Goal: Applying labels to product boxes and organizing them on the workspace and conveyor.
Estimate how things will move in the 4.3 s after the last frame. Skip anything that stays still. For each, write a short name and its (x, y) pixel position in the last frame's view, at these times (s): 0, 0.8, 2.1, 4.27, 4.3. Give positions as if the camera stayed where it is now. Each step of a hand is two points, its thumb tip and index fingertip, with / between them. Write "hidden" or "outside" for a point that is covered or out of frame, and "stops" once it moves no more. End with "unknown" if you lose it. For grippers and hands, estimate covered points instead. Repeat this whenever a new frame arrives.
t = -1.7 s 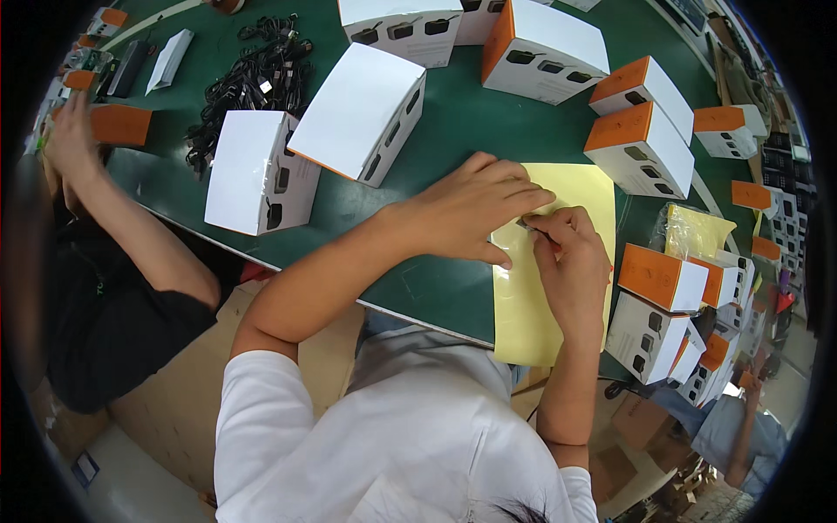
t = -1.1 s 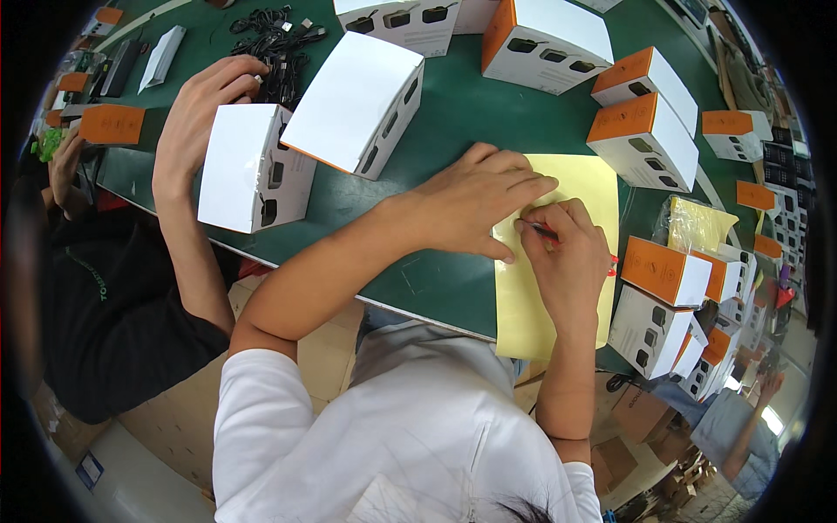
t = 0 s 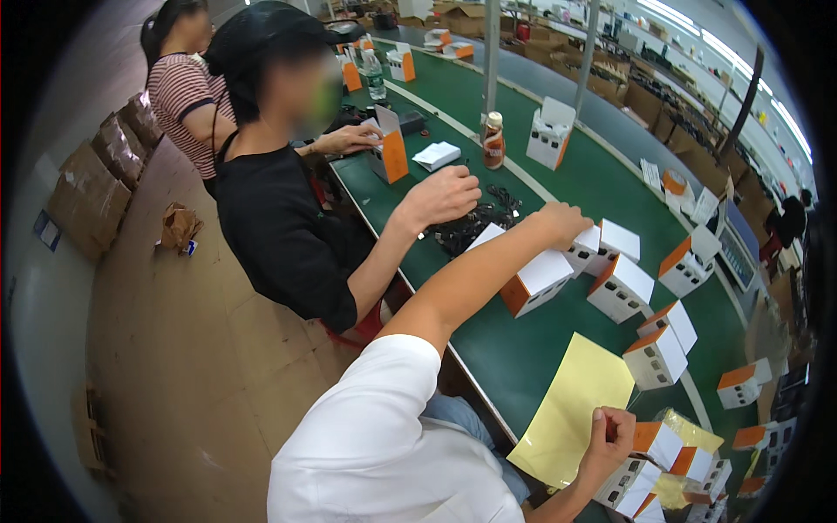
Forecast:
red utility knife: (612, 429) (622, 469) (609, 465) (615, 446) (615, 445)
white and orange product box: (579, 246) (594, 382) (560, 315) stops
white and orange product box: (621, 288) (621, 288) (620, 294) (580, 416) (580, 416)
left hand: (564, 249)/(587, 230) (573, 337)/(593, 352) (608, 292)/(644, 291) (573, 419)/(599, 401) (573, 420)/(598, 401)
right hand: (595, 416)/(601, 418) (607, 449)/(619, 447) (593, 454)/(602, 453) (599, 433)/(610, 430) (599, 432)/(610, 429)

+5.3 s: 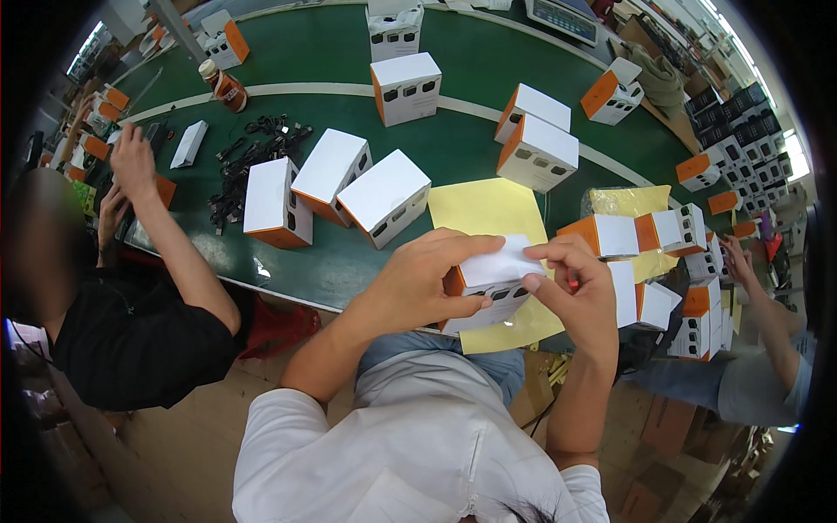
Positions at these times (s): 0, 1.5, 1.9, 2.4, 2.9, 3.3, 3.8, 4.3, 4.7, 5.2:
red utility knife: (570, 278) (533, 275) (528, 300) (551, 274) (554, 272) (531, 264) (521, 255) (522, 258) (529, 260) (568, 280)
yellow sticker sheet: (493, 261) (493, 261) (493, 261) (493, 261) (487, 265) (477, 280) (483, 274) stops
white and orange product box: (492, 281) (475, 288) (475, 284) (470, 216) (463, 153) (463, 153) (463, 153) (463, 153) (463, 153) (479, 147)
left hand: (482, 300)/(495, 257) (472, 303)/(488, 262) (465, 302)/(480, 250) (459, 238)/(471, 194) (495, 307)/(516, 271) (478, 301)/(494, 260) (484, 290)/(500, 239) (483, 290)/(500, 239) (487, 289)/(501, 236) (494, 182)/(497, 130)
right hand: (525, 282)/(533, 259) (505, 278)/(509, 269) (492, 288)/(492, 268) (534, 287)/(535, 247) (546, 278)/(547, 250) (529, 266)/(524, 252) (521, 257)/(514, 249) (515, 260)/(511, 253) (509, 257)/(515, 254) (542, 271)/(550, 269)

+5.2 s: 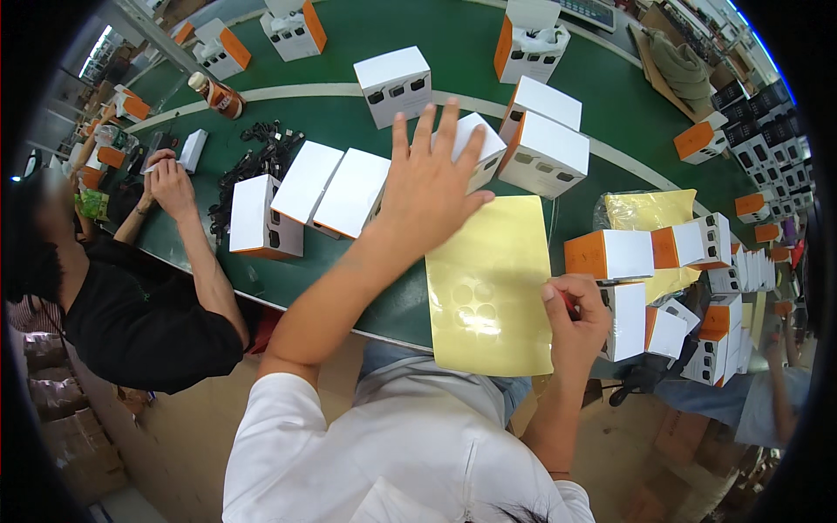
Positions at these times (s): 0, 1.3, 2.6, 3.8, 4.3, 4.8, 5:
red utility knife: (570, 302) (549, 306) (528, 319) (550, 284) (537, 286) stops
yellow sticker sheet: (489, 286) (489, 286) (489, 286) (473, 289) stops
white and orange product box: (473, 152) (471, 259) (447, 129) stops
white and orange product box: (394, 86) (394, 86) (392, 60) (423, 187) stops
left hand: (492, 190)/(493, 133) (420, 227)/(447, 203) (375, 78)/(387, 24) (499, 290)/(514, 248) (495, 302)/(515, 263) unknown
right hand: (542, 291)/(552, 289) (511, 300)/(532, 291) (521, 326)/(523, 308) (544, 286)/(543, 269) (533, 286)/(529, 277) (530, 287)/(527, 279) (520, 284)/(524, 281)

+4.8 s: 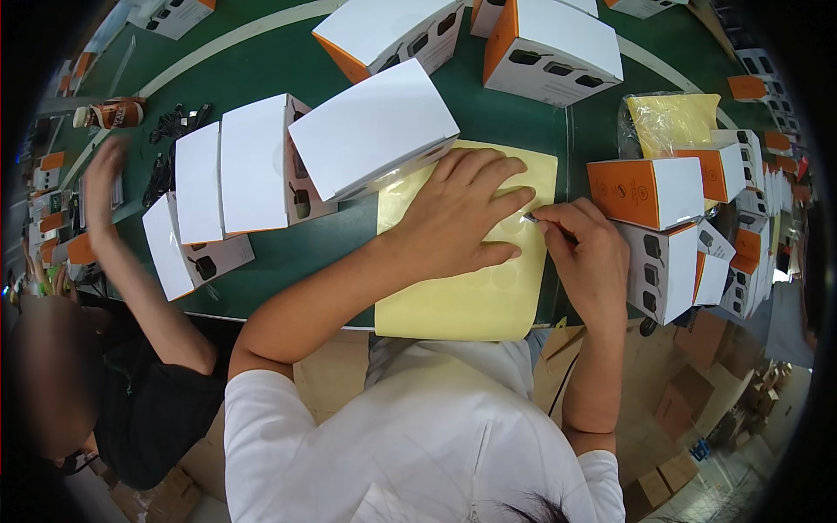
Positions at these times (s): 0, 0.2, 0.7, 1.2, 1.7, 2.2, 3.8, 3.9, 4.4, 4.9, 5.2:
red utility knife: (557, 229) (557, 231) (584, 235) (597, 277) (617, 310) (573, 280) (580, 277) (591, 273) (573, 271) (565, 311) (595, 248)
white and orange product box: (374, 129) (374, 129) (374, 129) (391, 121) (481, 243) (470, 265) (459, 253) (458, 251) (457, 242) (471, 229) (420, 110)
right hand: (549, 227)/(544, 216) (536, 223)/(541, 219) (555, 227)/(566, 222) (560, 267)/(572, 264) (556, 297)/(578, 287) (520, 274)/(549, 263) (511, 278)/(513, 259) (521, 272)/(527, 242) (501, 262)/(506, 245) (506, 278)/(524, 249) (574, 261)/(581, 226)

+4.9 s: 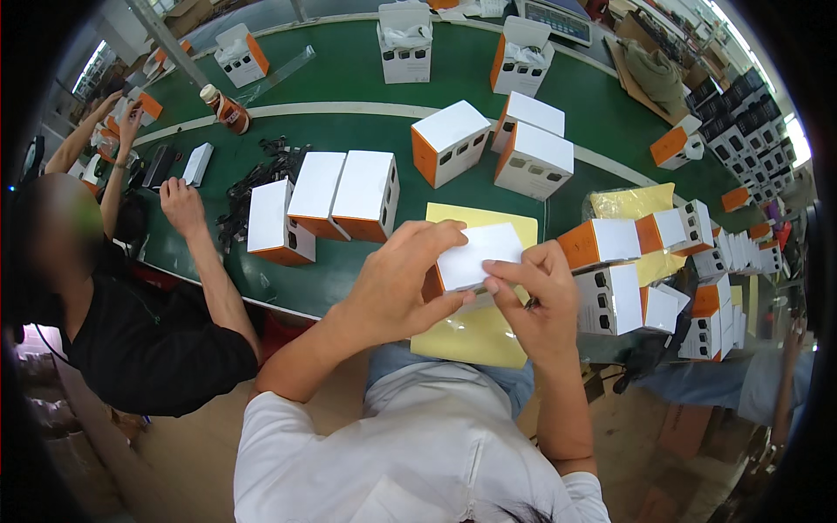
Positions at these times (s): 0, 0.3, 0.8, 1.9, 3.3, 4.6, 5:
red utility knife: (534, 301) (559, 288) (556, 302) (534, 300) (569, 310) (547, 303) (524, 271)
yellow sticker sheet: (475, 288) (475, 288) (475, 288) (457, 288) (476, 287) stops
white and orange product box: (476, 264) (453, 193) (431, 191) (431, 191) (446, 184) (465, 266) (436, 259)
left hand: (465, 298)/(461, 241) (451, 224)/(445, 187) (506, 293)/(525, 253) (499, 309)/(522, 275) (447, 204)/(472, 171) (436, 232)/(451, 207) (405, 236)/(415, 208)
right hand: (496, 280)/(507, 257) (545, 299)/(549, 273) (548, 303)/(545, 289) (536, 300)/(527, 290) (553, 299)/(560, 295) (518, 298)/(540, 299) (495, 277)/(526, 272)

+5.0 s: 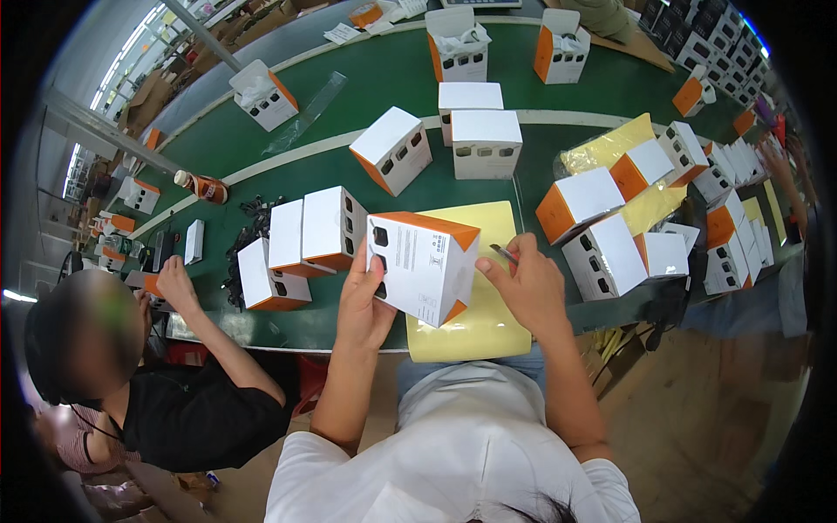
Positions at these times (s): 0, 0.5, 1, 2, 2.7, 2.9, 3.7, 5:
red utility knife: (507, 255) (525, 240) (525, 240) (525, 240) (511, 227) (518, 219) (518, 278) (513, 271)
white and orange product box: (421, 267) (409, 271) (651, 368) (668, 174) stops
white and orange product box: (487, 144) (487, 144) (487, 144) (487, 144) (493, 147) (484, 139) (426, 192) (426, 192)
left hand: (374, 257)/(382, 227) (368, 270)/(373, 235) (522, 378)/(540, 290) (402, 206)/(400, 185) (478, 161)/(476, 121) (471, 170)/(476, 128) (482, 297)/(485, 253) (492, 299)/(491, 253)
right hand: (477, 269)/(511, 255) (447, 338)/(468, 264) (656, 415)/(689, 340) (669, 199)/(686, 181) (513, 243)/(518, 224) (526, 235)/(524, 218) (524, 278)/(516, 265) (497, 276)/(505, 270)

